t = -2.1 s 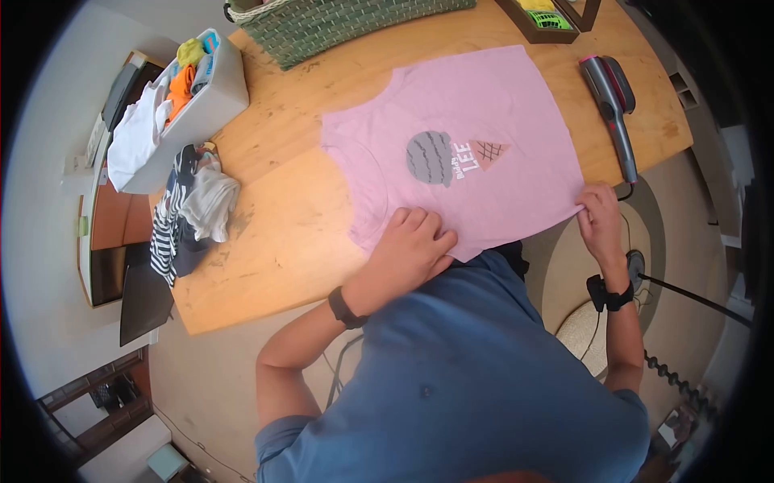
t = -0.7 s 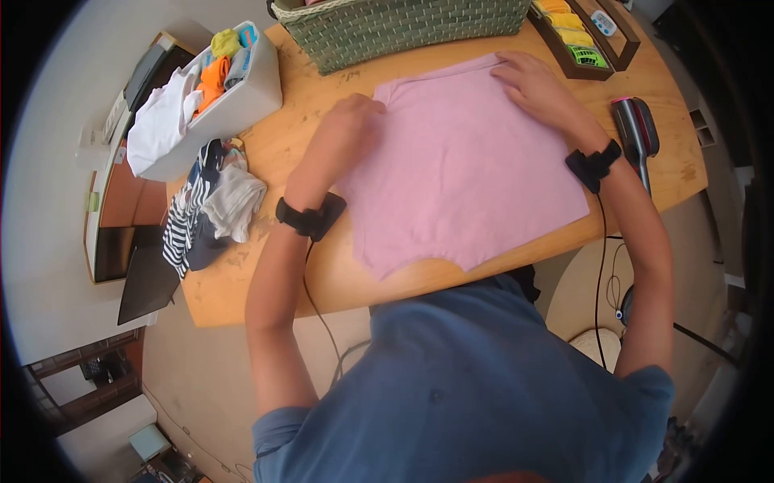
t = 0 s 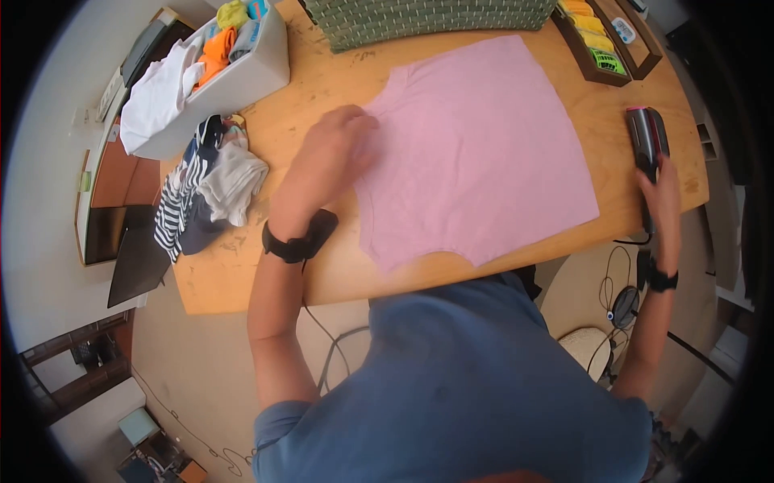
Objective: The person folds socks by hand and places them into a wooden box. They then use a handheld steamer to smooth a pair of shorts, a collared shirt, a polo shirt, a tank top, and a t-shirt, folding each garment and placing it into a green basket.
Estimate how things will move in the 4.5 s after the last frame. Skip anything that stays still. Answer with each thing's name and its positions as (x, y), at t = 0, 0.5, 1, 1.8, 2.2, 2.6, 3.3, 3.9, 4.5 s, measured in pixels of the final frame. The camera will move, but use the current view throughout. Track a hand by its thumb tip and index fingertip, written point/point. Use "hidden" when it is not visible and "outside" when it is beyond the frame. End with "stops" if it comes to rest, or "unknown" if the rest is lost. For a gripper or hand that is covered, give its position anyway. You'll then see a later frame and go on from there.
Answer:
pink tank top: (472, 157) (465, 157) (446, 165) (451, 160) (453, 159) (459, 155) (475, 159) (471, 179) (471, 154)
gray and pink handheld steamer: (649, 155) (626, 143) (473, 86) (487, 156) (537, 189) (488, 231) (634, 134) (645, 142) (645, 142)
left hand: (369, 150)/(373, 128) (336, 132)/(330, 124) (332, 133)/(327, 129) (332, 130)/(328, 127) (336, 128)/(330, 124) (336, 127)/(331, 125) (412, 247)/(428, 226) (390, 262)/(399, 255) (360, 164)/(352, 153)
right hand: (647, 171)/(659, 153) (646, 189)/(630, 170) (505, 116)/(502, 115) (524, 197)/(519, 188) (556, 234)/(552, 219) (529, 282)/(523, 256) (634, 172)/(644, 148) (581, 247)/(576, 241) (549, 108)/(546, 100)

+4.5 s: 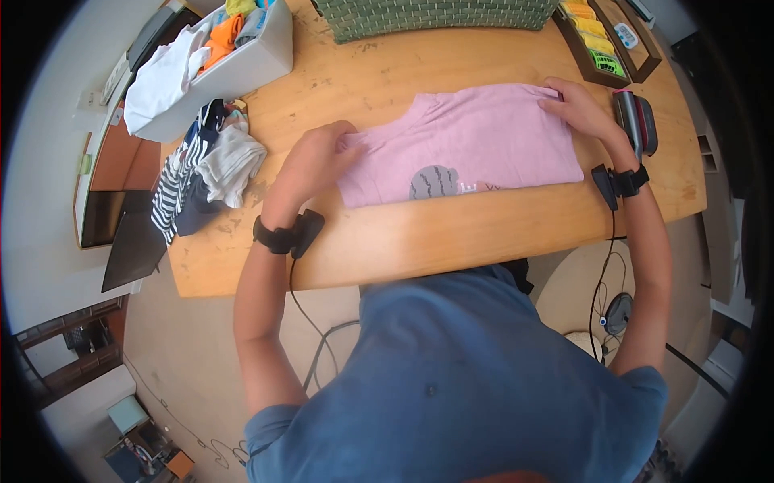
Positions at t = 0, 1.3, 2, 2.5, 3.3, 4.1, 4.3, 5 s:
pink tank top: (466, 145) (415, 129) (477, 137) (454, 113) outside stops
striped long-sleeve t-shirt: (179, 175) (179, 175) (179, 175) (179, 175) (179, 175) (150, 118) (293, 73) (416, 27)
left hand: (356, 150)/(349, 140) (306, 92)/(305, 85) (428, 118)/(406, 119) (433, 81)/(426, 62) outside (112, 73)/(130, 51) (299, 16)/(330, 9) unknown
right hand: (545, 104)/(543, 97) (480, 132)/(472, 112) (522, 135)/(521, 100) (458, 72)/(439, 56) outside (293, 99)/(290, 51) (312, 50)/(294, 17) unknown

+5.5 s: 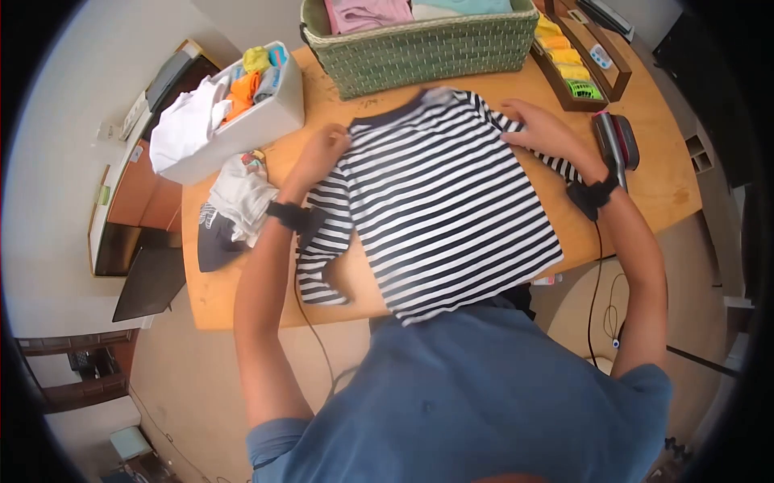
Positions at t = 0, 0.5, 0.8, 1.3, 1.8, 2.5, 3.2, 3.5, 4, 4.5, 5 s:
gray and pink handheld steamer: (616, 147) (616, 147) (616, 147) (616, 147) (616, 147) (616, 147) (591, 145) (499, 128) (625, 178) (471, 118) (540, 288)
left hand: (349, 136)/(348, 137) (457, 198)/(461, 173) (449, 213)/(457, 181) (435, 139)/(433, 115) (441, 141)/(439, 119) (461, 135)/(446, 98) (443, 144)/(434, 108) (443, 144)/(434, 108) (441, 144)/(433, 110) (402, 119)/(414, 108) (402, 120)/(414, 104)
right hand: (509, 132)/(507, 104) (564, 132)/(563, 132) (571, 140)/(569, 142) (523, 238)/(533, 230) (547, 226)/(543, 219) (588, 150)/(585, 145) (607, 195)/(598, 183) (508, 162)/(508, 165) (618, 216)/(617, 206) (518, 149)/(508, 143) (594, 298)/(577, 282)

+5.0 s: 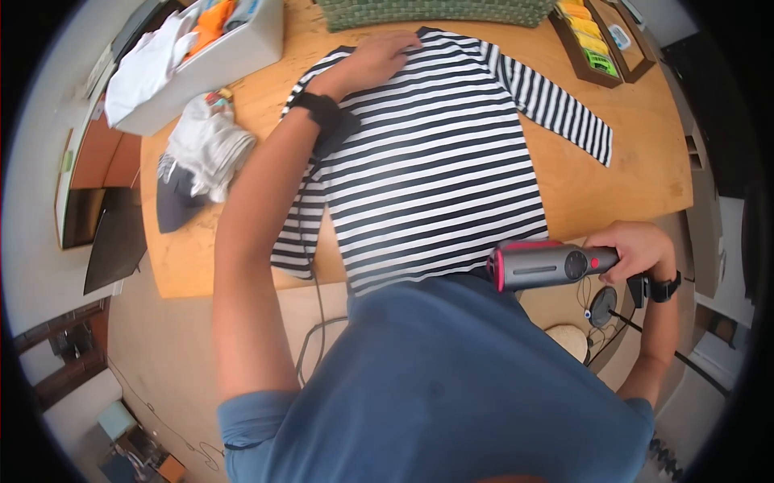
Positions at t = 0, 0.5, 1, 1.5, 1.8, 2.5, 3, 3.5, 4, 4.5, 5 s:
gray and pink handheld steamer: (556, 264) (372, 88) (401, 262) (343, 121) (308, 133) (300, 228) (656, 134) (645, 142) stops
striped long-sleeve t-shirt: (429, 163) (429, 163) (429, 163) (410, 160) (418, 159) (423, 154) (426, 161) (447, 156) (462, 166) (501, 70) (467, 128)
left hand: (405, 57)/(420, 42) (313, 94)/(320, 77) (272, 135)/(270, 121) (229, 235)/(220, 217) (221, 233)/(211, 218) (225, 240)/(219, 227) (238, 197)/(229, 175) (561, 249)/(576, 236) (408, 76)/(434, 55) outside outside
right hand: (604, 282)/(588, 261) (419, 118)/(420, 114) (481, 273)/(450, 250) (378, 139)/(378, 144) (338, 155)/(339, 156) (376, 275)/(361, 250) (646, 172)/(653, 161) (521, 138)/(493, 136) (574, 157)/(545, 129) unknown

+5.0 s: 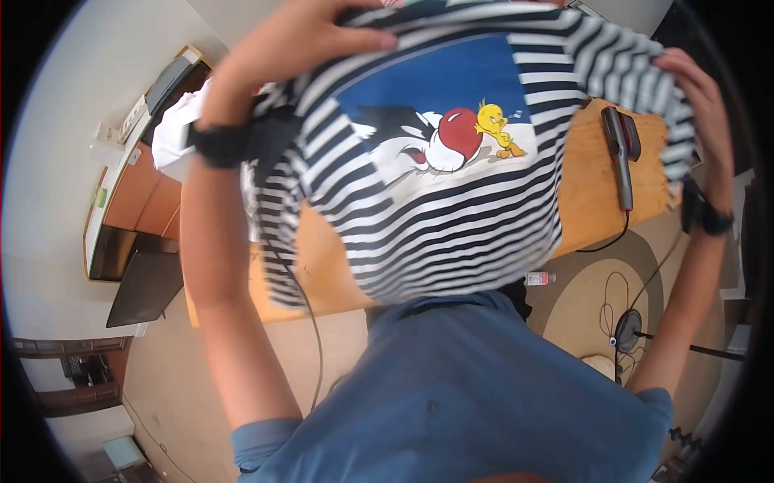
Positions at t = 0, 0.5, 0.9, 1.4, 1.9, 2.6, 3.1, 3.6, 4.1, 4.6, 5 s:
gray and pink handheld steamer: (620, 147) (620, 147) (620, 147) (620, 147) (620, 147) (605, 141) (547, 144) (559, 127) (539, 214) (467, 145) (392, 165)
striped long-sleeve t-shirt: (441, 163) (471, 178) (469, 182) (440, 202) stops
left hand: (389, 44)/(386, 12) (341, 208)/(340, 181) (398, 191)/(401, 163) (376, 193)/(366, 176) (358, 194)/(354, 169) (457, 143)/(457, 115) (458, 142)/(453, 110) (452, 130)/(452, 107) (440, 117)/(451, 101) (383, 113)/(387, 96) (351, 141)/(355, 130)
right hand: (676, 76)/(662, 71) (544, 201)/(545, 169) (544, 208)/(544, 180) (538, 229)/(528, 209) (588, 181)/(581, 164) (610, 186)/(611, 181) (552, 186)/(550, 181) (579, 180)/(575, 167) (590, 246)/(571, 232) (528, 195)/(515, 187) (450, 194)/(434, 185)

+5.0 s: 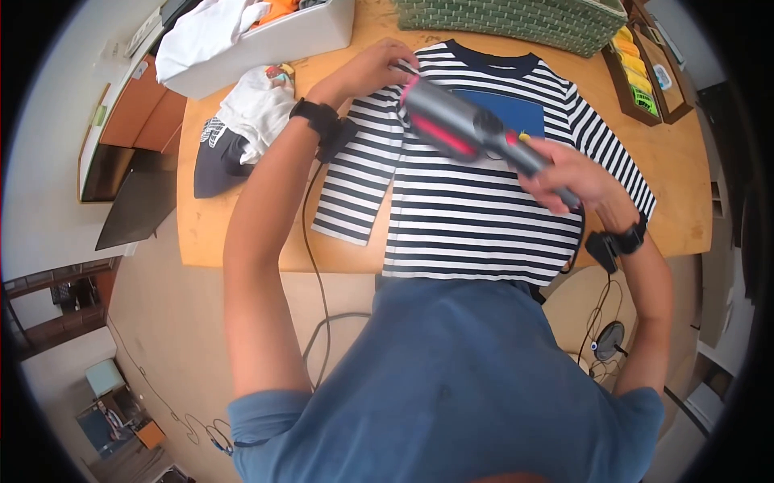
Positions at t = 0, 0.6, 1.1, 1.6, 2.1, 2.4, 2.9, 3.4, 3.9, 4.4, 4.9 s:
gray and pink handheld steamer: (474, 128) (474, 140) (398, 113) (631, 147) (676, 172) (681, 176) stops
striped long-sleeve t-shirt: (481, 169) (481, 169) (488, 168) (494, 170) (494, 170) (490, 168) (507, 166) (520, 178) (542, 188) (539, 183) (537, 181)
left hand: (411, 80)/(418, 68) (343, 154)/(323, 153) (291, 157)/(286, 162) (314, 132)/(305, 125) (406, 93)/(397, 78) (342, 145)/(330, 117) (462, 116)/(462, 104) (556, 86)/(548, 63) (545, 88)/(537, 76) (530, 74)/(524, 65) (526, 72)/(519, 65)
right hand: (536, 186)/(515, 166) (539, 221)/(514, 196) (428, 168)/(419, 157) (637, 228)/(636, 203) (666, 208)/(674, 198) (639, 189)/(639, 168) (575, 174)/(556, 149) (630, 186)/(625, 161) (648, 190)/(649, 177) (652, 179)/(652, 172) (658, 184)/(652, 172)

